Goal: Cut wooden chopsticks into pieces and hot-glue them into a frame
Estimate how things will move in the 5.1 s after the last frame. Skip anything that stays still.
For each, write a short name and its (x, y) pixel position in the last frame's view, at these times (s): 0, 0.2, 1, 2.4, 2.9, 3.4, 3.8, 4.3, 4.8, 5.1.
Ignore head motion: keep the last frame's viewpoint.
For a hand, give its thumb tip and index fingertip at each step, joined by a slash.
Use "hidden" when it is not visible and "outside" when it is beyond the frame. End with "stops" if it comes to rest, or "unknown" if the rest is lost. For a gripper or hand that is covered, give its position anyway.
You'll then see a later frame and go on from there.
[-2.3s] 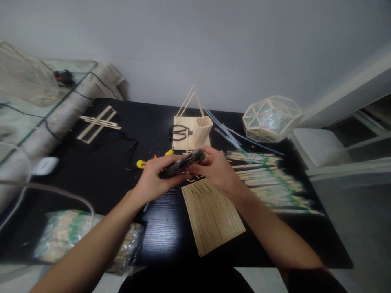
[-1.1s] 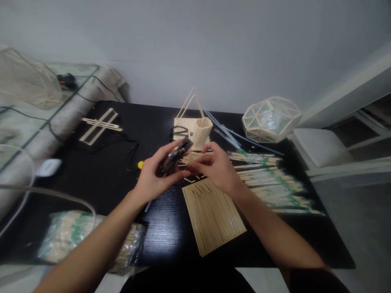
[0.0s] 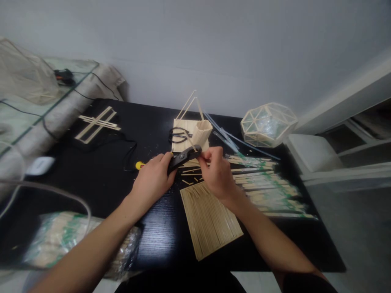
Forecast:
black cutting pliers: (182, 158) (182, 159) (182, 159) (188, 158) (186, 156) (186, 157) (188, 161) (187, 162) (188, 174) (187, 174)
wooden chopstick: (192, 144) (192, 144) (191, 146) (198, 147) (196, 145) (197, 147) (199, 154) (199, 155) (206, 161) (207, 161)
left hand: (173, 166)/(171, 164) (173, 167)/(170, 166) (171, 168)/(167, 166) (184, 166)/(179, 166) (181, 164)/(174, 168) (182, 165)/(174, 170) (183, 169)/(175, 173) (183, 168)/(172, 177) (191, 177)/(176, 182) (191, 178)/(176, 183)
right hand: (201, 156)/(204, 158) (201, 156)/(205, 160) (201, 157)/(203, 162) (204, 171)/(203, 166) (201, 155)/(201, 162) (204, 156)/(211, 172) (202, 163)/(204, 173) (201, 164)/(203, 173) (204, 161)/(199, 165) (203, 161)/(201, 168)

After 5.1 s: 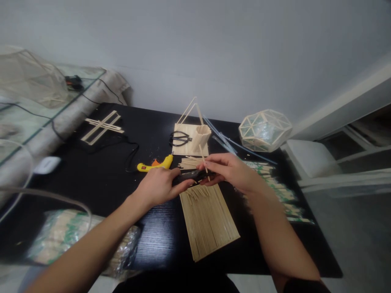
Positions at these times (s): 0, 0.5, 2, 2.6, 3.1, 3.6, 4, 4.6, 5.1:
black cutting pliers: (186, 176) (185, 174) (170, 151) (166, 146) (169, 146) (173, 149) (173, 148) (184, 165) (184, 166)
wooden chopstick: (205, 164) (205, 161) (176, 175) (174, 175) (176, 177) (176, 175) (180, 169) (186, 166) (186, 165)
left hand: (190, 180)/(175, 185) (190, 178)/(172, 183) (177, 163)/(168, 171) (177, 160)/(169, 171) (182, 163)/(173, 174) (184, 164)/(175, 174) (184, 164)/(181, 161) (189, 181)/(187, 169) (186, 181)/(186, 170)
right hand: (201, 163)/(200, 170) (201, 161)/(202, 167) outside (193, 190)/(191, 182) (178, 179)/(179, 176) (175, 183)/(182, 173) (179, 176)/(188, 164) (183, 174)/(190, 162) (183, 176)/(189, 163)

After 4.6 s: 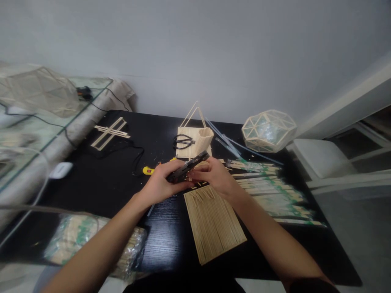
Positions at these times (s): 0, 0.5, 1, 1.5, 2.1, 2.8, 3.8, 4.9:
black cutting pliers: (188, 167) (188, 168) (188, 170) (183, 162) (183, 159) (188, 163) (187, 164) (181, 156)
wooden chopstick: (189, 168) (189, 167) (189, 167) (191, 165) (198, 153) (199, 155) (197, 155) (190, 145)
left hand: (193, 183)/(191, 171) (191, 183)/(190, 172) (192, 184)/(191, 171) (191, 178)/(187, 159) (177, 167)/(175, 162) (179, 172)/(175, 170) (175, 172)/(172, 170) (181, 163)/(171, 168)
right hand: (187, 176)/(194, 164) (187, 178)/(193, 165) (187, 180)/(193, 164) (191, 169)/(205, 157) (203, 159)/(210, 156) (204, 160)/(208, 161) (203, 162)/(206, 164) (205, 185)/(201, 185)

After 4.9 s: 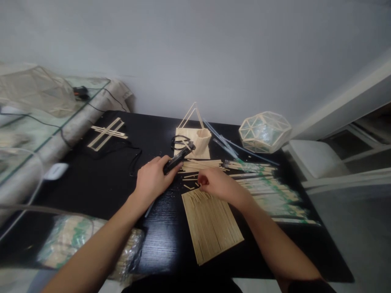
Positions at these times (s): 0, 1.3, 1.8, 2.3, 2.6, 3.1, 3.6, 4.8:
black cutting pliers: (178, 157) (184, 162) (186, 164) (186, 176) (187, 178) (180, 156) (179, 156) (177, 159)
wooden chopstick: (188, 146) (196, 157) (199, 162) (205, 171) (206, 172) (203, 167) (193, 181) (185, 169)
left hand: (178, 164)/(169, 168) (180, 165)/(171, 175) (180, 167)/(174, 176) (190, 176)/(175, 186) (192, 179)/(175, 189) (184, 165)/(177, 172) (188, 172)/(186, 175) (186, 171)/(185, 166)
right hand: (203, 186)/(199, 185) (198, 160)/(201, 174) (197, 164)/(198, 175) (200, 168)/(198, 169) (200, 166)/(199, 172) (199, 159)/(197, 164) (184, 177)/(186, 182) (185, 171)/(189, 162)

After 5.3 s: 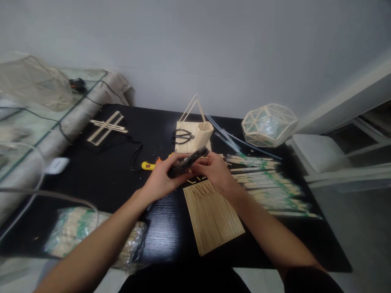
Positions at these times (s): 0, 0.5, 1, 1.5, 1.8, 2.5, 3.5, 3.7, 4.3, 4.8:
black cutting pliers: (188, 162) (183, 156) (179, 151) (182, 153) (182, 154) (183, 154) (175, 149) (175, 148) (178, 151) (181, 153)
wooden chopstick: (191, 166) (200, 155) (229, 143) (255, 133) (275, 130) (237, 138) (217, 182) (219, 183) (214, 179) (209, 177)
left hand: (192, 174)/(191, 159) (188, 168)/(184, 159) (182, 161)/(178, 164) (184, 163)/(179, 166) (183, 163)/(179, 166) (183, 163)/(180, 166) (182, 159)/(174, 169) (182, 158)/(174, 168) (183, 160)/(178, 167) (185, 162)/(180, 167)
right hand: (187, 165)/(191, 158) (199, 160)/(203, 154) (228, 149)/(229, 147) (254, 134)/(255, 132) (273, 125)/(277, 123) (244, 134)/(245, 131) (215, 181)/(216, 179) (217, 182)/(217, 179) (214, 179)/(213, 175) (211, 181)/(209, 174)

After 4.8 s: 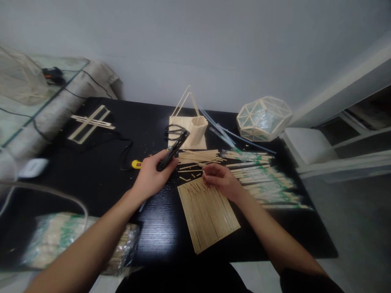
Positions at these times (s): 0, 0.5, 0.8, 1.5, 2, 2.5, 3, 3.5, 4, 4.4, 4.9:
black cutting pliers: (173, 151) (175, 151) (177, 153) (182, 158) (189, 166) (191, 169) (191, 167) (193, 171) (190, 168) (191, 170) (186, 160)
wooden chopstick: (204, 174) (204, 177) (201, 178) (199, 178) (195, 180) (196, 181) (195, 180) (194, 181) (194, 178) (194, 179) hidden
left hand: (177, 160)/(173, 165) (178, 161)/(172, 168) (179, 162)/(173, 168) (182, 167)/(177, 173) (189, 175)/(183, 180) (189, 178)/(182, 183) (189, 177)/(184, 182) (192, 179)/(184, 184) (192, 177)/(186, 182) (192, 179)/(187, 185) (188, 170)/(185, 173)
right hand: (205, 179)/(204, 171) (205, 181)/(205, 174) (202, 184)/(204, 176) (199, 181)/(202, 177) (195, 186)/(198, 179) (196, 184)/(199, 180) (199, 183)/(199, 179) (196, 184)/(195, 181) (196, 185)/(194, 181) (198, 182)/(195, 180) (202, 179)/(195, 175)

